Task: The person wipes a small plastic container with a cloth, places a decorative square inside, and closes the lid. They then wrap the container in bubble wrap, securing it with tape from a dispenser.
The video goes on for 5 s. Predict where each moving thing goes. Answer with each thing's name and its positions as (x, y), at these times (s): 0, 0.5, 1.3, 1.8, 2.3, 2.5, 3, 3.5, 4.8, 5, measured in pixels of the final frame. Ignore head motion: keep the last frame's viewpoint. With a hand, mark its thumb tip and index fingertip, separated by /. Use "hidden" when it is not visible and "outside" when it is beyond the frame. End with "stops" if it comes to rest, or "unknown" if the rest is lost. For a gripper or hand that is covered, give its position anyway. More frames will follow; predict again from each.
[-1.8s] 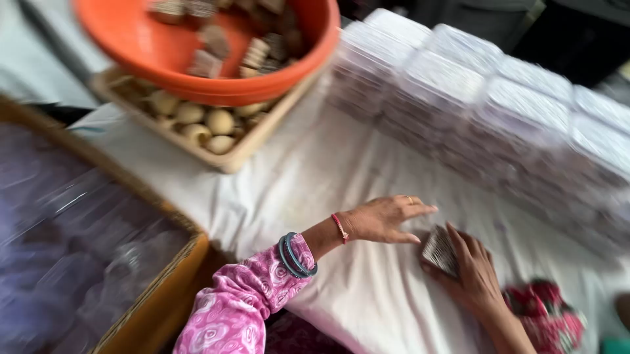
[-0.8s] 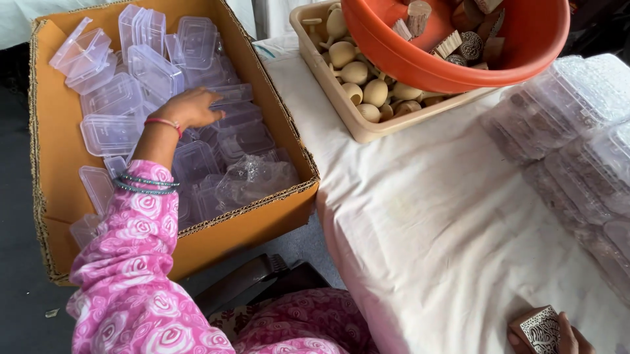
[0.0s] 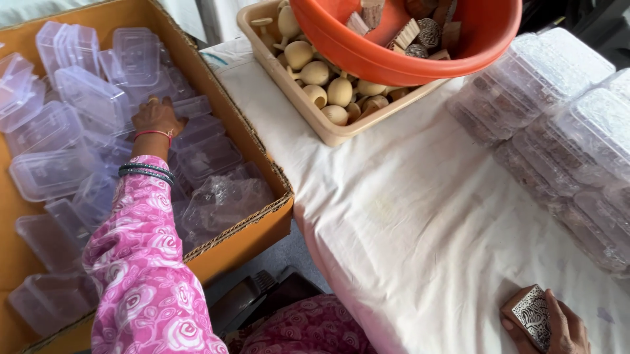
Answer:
small clear plastic container with lid: hidden hidden hidden (538, 266) (611, 309) (607, 312) (543, 292) (553, 267) (565, 266) (568, 264)
red patterned cloth: outside outside outside outside outside outside outside outside outside (590, 281)
left hand: (189, 120)/(168, 101) (182, 107)/(176, 94) (413, 74)/(428, 30) (491, 241)/(532, 248) (588, 289)/(607, 229) (595, 285)/(604, 257) (540, 267)/(542, 260) (536, 249)/(538, 231) (540, 277)/(564, 239) (541, 280)/(568, 244)
right hand: (506, 321)/(550, 296) (511, 336)/(557, 305) (525, 333)/(576, 306) (551, 347)/outside (599, 351)/outside outside/(602, 337) outside outside (586, 297)/(620, 283) (576, 293)/(614, 288)

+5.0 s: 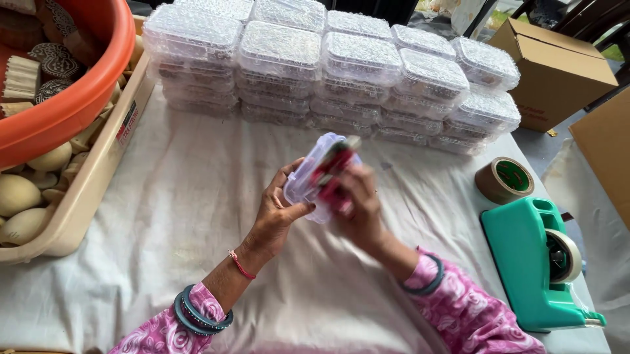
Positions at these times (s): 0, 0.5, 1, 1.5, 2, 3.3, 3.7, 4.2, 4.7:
small clear plastic container with lid: (316, 175) (311, 168) (321, 186) (321, 193) (320, 181) (334, 167) (322, 163) (321, 165) (311, 156)
red patterned cloth: (334, 175) (348, 171) (350, 161) (339, 170) (327, 179) (387, 154) (363, 176) (332, 183) (326, 181)
left hand: (313, 204)/(306, 160) (320, 197)/(306, 158) (321, 209)/(320, 174) (319, 212)/(321, 177) (314, 205)/(314, 171) (317, 189)/(317, 182) (301, 181)/(303, 177) (322, 200)/(314, 181) (304, 182)/(303, 166)
right hand: (336, 189)/(344, 168) (352, 190)/(355, 161) (350, 181)/(354, 161) (334, 192)/(344, 175) (330, 204)/(330, 191) (384, 162)/(386, 150) (363, 184)/(366, 168) (329, 216)/(330, 184) (332, 220)/(333, 189)

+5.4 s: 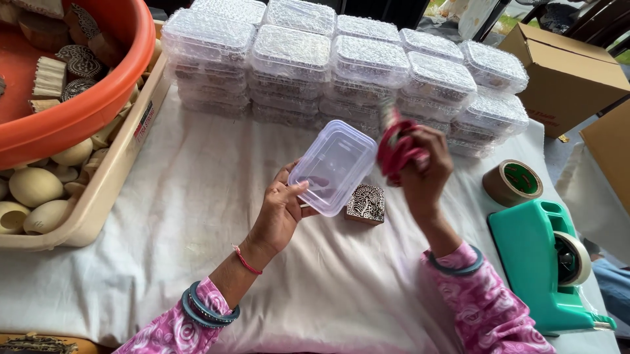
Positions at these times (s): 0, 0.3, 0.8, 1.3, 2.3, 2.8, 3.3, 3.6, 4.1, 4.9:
small clear plastic container with lid: (333, 168) (332, 180) (329, 173) (318, 183) (310, 189) (310, 185) (330, 182) (317, 166) (328, 200) (330, 212)
red patterned cloth: (398, 146) (373, 154) (382, 161) (349, 175) (344, 177) (334, 191) (371, 160) (356, 168) (353, 168) (344, 174)
left hand: (304, 181)/(308, 159) (322, 198)/(303, 149) (322, 192)/(310, 168) (316, 195)/(308, 170) (315, 196)/(308, 172) (317, 194)/(306, 169) (321, 196)/(310, 167) (298, 179)/(273, 152) (323, 195)/(320, 173) (336, 219)/(322, 172)
right hand: (396, 165)/(405, 141) (385, 159)/(374, 138) (362, 175)/(364, 143) (348, 200)/(342, 167) (340, 207)/(343, 191) (339, 217)/(332, 191) (374, 178)/(371, 158) (337, 196)/(352, 166) (349, 195)/(345, 170) (341, 208)/(337, 183)

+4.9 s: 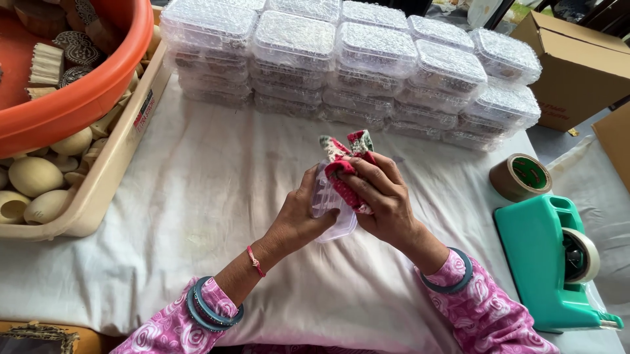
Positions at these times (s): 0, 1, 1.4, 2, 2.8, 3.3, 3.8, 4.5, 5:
small clear plastic container with lid: (333, 204) (331, 202) (328, 180) (325, 181) (305, 161) (325, 185) (304, 156) (319, 176) (323, 172)
red patterned cloth: (348, 165) (348, 179) (373, 171) (367, 172) (367, 174) (356, 167) (384, 156) (353, 167) (363, 162)
left hand: (338, 211)/(325, 163) (340, 214)/(334, 171) (326, 187)/(317, 156) (319, 184)/(314, 161) (276, 155)/(281, 136) (319, 186)/(318, 170) (287, 160)/(289, 151) (318, 178)/(316, 167) (296, 166)/(305, 158)
right hand: (344, 200)/(339, 175) (352, 201)/(346, 174) (365, 169)/(361, 161) (360, 170)/(359, 154) (360, 175)/(356, 166) (359, 186)/(358, 160) (384, 169)/(381, 147) (335, 209)/(332, 187) (367, 178)/(361, 156)

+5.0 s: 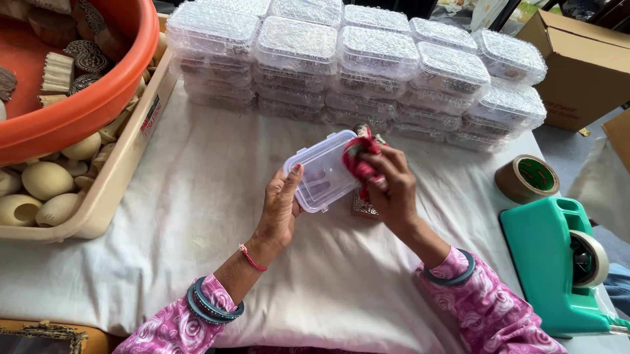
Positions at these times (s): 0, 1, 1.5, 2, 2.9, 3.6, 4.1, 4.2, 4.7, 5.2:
small clear plastic container with lid: (325, 171) (323, 172) (343, 201) (315, 173) (306, 166) (319, 179) (309, 171) (318, 180) (341, 217) (335, 205)
red patterned cloth: (364, 161) (386, 150) (374, 157) (371, 172) (327, 202) (357, 173) (360, 185) (372, 171) (364, 165) (375, 163)
left hand: (297, 166)/(306, 158) (289, 167)/(297, 163) (310, 176)/(320, 175) (282, 168)/(291, 164) (287, 170)/(296, 162) (296, 168)/(309, 160) (280, 160)/(292, 159) (289, 165)/(302, 160) (328, 189)/(341, 183) (302, 168)/(313, 166)
right hand: (368, 177)/(362, 156) (389, 169)/(384, 155) (376, 160)/(368, 155) (368, 179)/(368, 158) (326, 236)/(312, 217) (360, 195)/(354, 173) (360, 204)/(360, 182) (373, 182)/(373, 162) (369, 169)/(356, 163) (368, 176)/(360, 168)

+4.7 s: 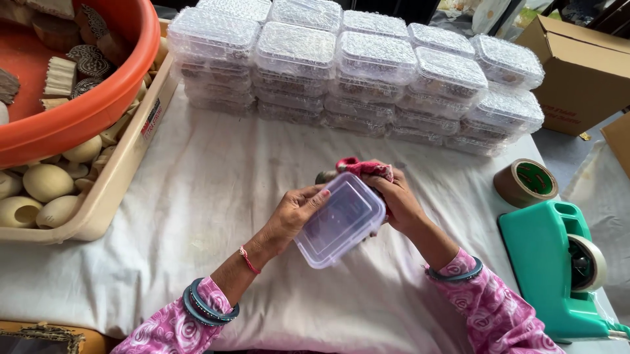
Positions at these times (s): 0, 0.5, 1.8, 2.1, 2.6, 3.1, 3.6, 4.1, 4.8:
small clear plastic container with lid: (339, 220) (333, 208) (326, 193) (333, 196) (332, 197) (334, 190) (324, 204) (339, 188) (318, 181)
red patterned cloth: (361, 169) (373, 167) (362, 161) (364, 156) (361, 166) (380, 178) (347, 182) (329, 206) (367, 178)
left hand: (326, 192)/(339, 186) (300, 171)/(311, 169) (335, 212)/(305, 154) (333, 213)/(311, 157) (330, 211)/(320, 162) (326, 210)/(310, 156) (330, 213)/(307, 157) (335, 211)/(305, 159) (307, 186)/(298, 163)
right hand: (366, 173)/(354, 167) (366, 180)/(358, 172) (354, 196)/(347, 179) (354, 198)/(349, 180) (349, 205)/(341, 194) (394, 180)/(392, 168) (337, 209)/(333, 186) (325, 244)/(319, 224) (363, 177)/(362, 159)

